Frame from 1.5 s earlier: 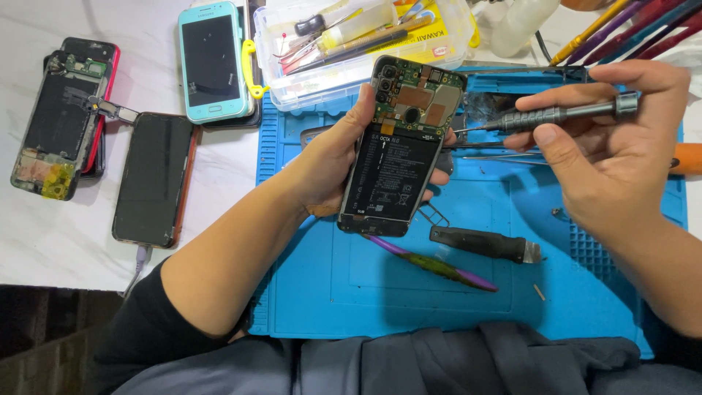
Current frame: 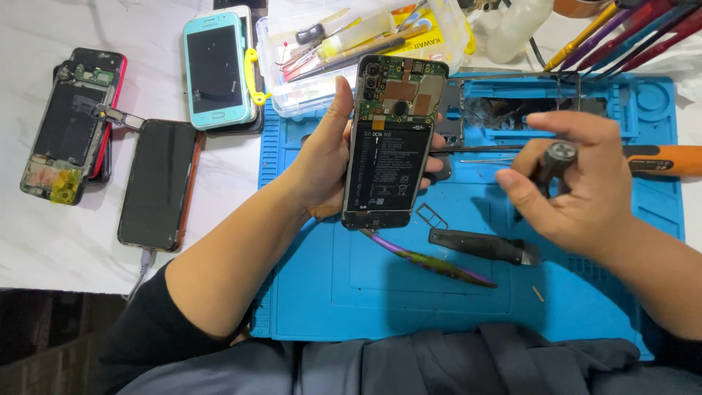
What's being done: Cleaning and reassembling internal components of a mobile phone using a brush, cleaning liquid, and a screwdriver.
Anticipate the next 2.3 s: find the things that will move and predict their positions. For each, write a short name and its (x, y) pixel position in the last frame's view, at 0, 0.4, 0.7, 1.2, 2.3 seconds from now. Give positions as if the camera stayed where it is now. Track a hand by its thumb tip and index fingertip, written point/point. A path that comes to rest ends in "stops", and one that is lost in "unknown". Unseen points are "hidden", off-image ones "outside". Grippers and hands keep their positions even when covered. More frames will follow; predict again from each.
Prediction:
opened black phone with exposed battery and circuit board: (394, 143) (392, 143) (398, 142) (422, 176) (427, 171)
gray metal precision screwdriver: (544, 176) (468, 203) (462, 201) hidden hidden
left hand: (342, 85)/(437, 121) (349, 85)/(439, 115) (351, 91)/(440, 114) (401, 161)/(430, 106) (415, 176)/(415, 109)
right hand: (505, 172)/(536, 124) (464, 214)/(447, 182) (458, 218)/(443, 184) (468, 262)/(451, 187) (458, 253)/(453, 189)

